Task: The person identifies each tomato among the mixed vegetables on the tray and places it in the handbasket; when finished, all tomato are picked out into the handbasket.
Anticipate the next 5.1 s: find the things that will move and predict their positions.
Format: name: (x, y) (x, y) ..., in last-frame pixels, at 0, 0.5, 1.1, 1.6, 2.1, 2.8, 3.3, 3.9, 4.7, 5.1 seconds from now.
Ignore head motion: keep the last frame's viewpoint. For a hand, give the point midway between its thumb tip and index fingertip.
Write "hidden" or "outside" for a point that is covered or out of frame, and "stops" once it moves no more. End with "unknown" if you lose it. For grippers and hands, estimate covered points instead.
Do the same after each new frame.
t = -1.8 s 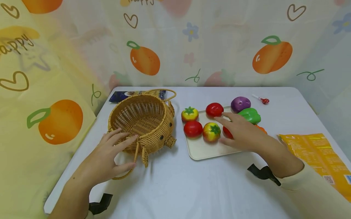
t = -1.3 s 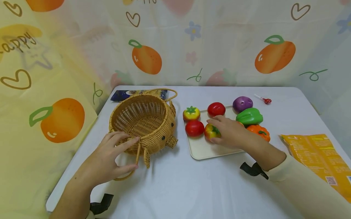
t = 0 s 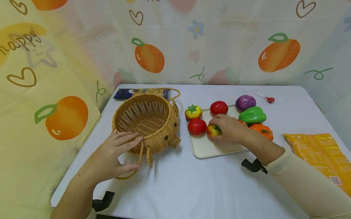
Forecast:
yellow-red tomato with green stem: (214, 131) (216, 130) (214, 125) (200, 119) (174, 108) (147, 118) (147, 122) (140, 121) stops
right hand: (208, 131) (209, 131) (209, 126) (196, 119) (172, 108) (147, 117) (146, 120) (158, 111) (186, 122) (188, 129)

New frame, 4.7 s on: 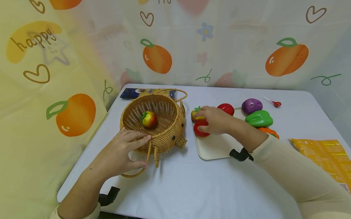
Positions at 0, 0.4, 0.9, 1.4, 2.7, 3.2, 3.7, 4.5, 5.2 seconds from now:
red tomato: (201, 128) (202, 129) (202, 129) (202, 129) (179, 105) (163, 109) (161, 122) (159, 133) (159, 133)
right hand: (193, 123) (194, 130) (195, 131) (195, 130) (172, 105) (156, 109) (153, 116) (174, 100) (190, 109)

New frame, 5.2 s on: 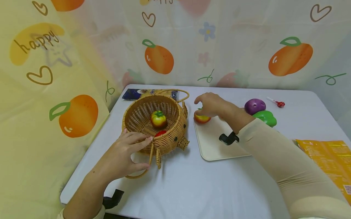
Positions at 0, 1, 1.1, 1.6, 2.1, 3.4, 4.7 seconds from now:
yellow-red tomato with green stem: (202, 116) (202, 116) (202, 117) (202, 117) (202, 109) (161, 119) (166, 123)
right hand: (192, 109) (195, 115) (196, 115) (196, 115) (196, 106) (155, 117) (196, 101)

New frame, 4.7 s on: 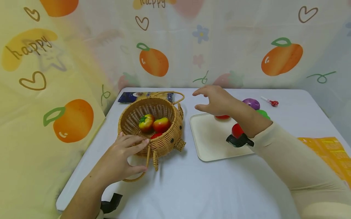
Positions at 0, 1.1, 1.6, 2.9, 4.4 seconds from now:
red tomato with yellow patch: (222, 115) (219, 114) (219, 114) (191, 109) (166, 126)
right hand: (191, 102) (211, 112) (211, 113) (183, 108) (152, 124)

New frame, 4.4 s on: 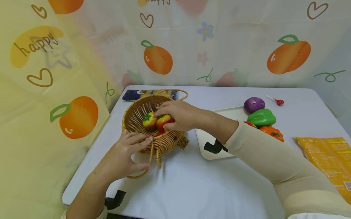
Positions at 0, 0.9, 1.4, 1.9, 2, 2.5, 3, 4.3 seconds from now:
red tomato: (250, 125) (250, 125) (250, 125) (246, 130) (246, 130) (242, 130) (229, 127) (172, 105)
right hand: (156, 122) (205, 114) (229, 125) (234, 130) (235, 130) (233, 130) (222, 126) (163, 106)

